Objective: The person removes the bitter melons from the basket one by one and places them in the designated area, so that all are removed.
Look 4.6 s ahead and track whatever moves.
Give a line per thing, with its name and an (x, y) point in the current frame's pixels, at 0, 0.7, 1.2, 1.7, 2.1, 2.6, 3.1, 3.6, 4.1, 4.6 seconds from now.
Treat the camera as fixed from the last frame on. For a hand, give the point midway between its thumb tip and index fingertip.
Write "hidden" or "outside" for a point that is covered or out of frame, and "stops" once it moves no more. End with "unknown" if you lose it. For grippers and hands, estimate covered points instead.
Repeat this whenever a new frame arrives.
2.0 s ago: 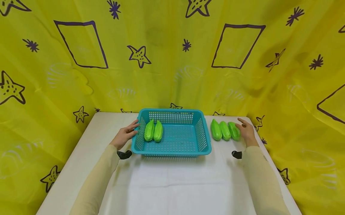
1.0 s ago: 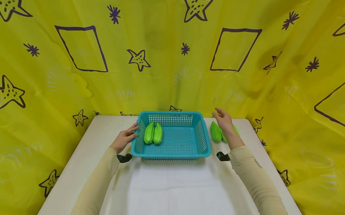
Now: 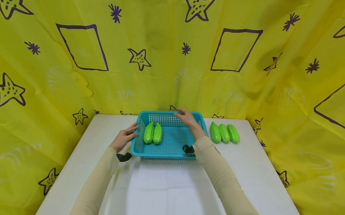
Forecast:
green bitter melon: (157, 134) (157, 134) (157, 134) (160, 134) (163, 134) (166, 133) (170, 131) (176, 124) (194, 124) (213, 133)
right hand: (177, 111) (164, 120) (158, 129) (157, 132) (161, 131) (164, 129) (166, 127) (173, 120) (192, 119) (212, 127)

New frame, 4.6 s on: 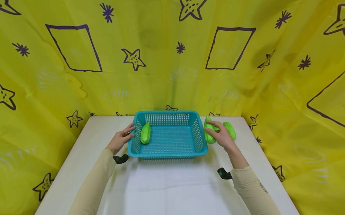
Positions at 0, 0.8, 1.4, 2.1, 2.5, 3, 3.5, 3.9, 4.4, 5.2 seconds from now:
green bitter melon: (210, 131) (221, 153) stops
right hand: (209, 125) (219, 148) (219, 149) (220, 149) (221, 148) (221, 149) (225, 143) (225, 129) (208, 120) (169, 108)

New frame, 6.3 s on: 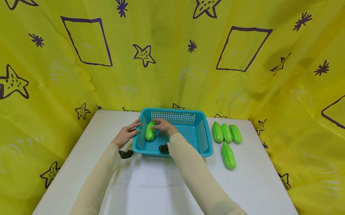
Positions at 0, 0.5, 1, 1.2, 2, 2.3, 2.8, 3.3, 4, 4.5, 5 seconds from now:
green bitter melon: (150, 131) (150, 131) (158, 131) (161, 130) (164, 131) (165, 131) (166, 132) (168, 130) (175, 122) (186, 122) (206, 130)
right hand: (153, 124) (150, 129) (155, 130) (159, 129) (160, 129) (162, 129) (163, 129) (165, 127) (173, 120) (184, 119) (205, 126)

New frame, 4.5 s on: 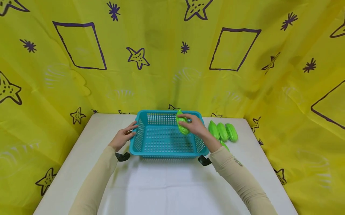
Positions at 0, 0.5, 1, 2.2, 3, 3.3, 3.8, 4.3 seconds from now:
green bitter melon: (182, 122) (202, 129) (226, 139) (235, 152) stops
right hand: (180, 120) (201, 126) (226, 135) (235, 149) stops

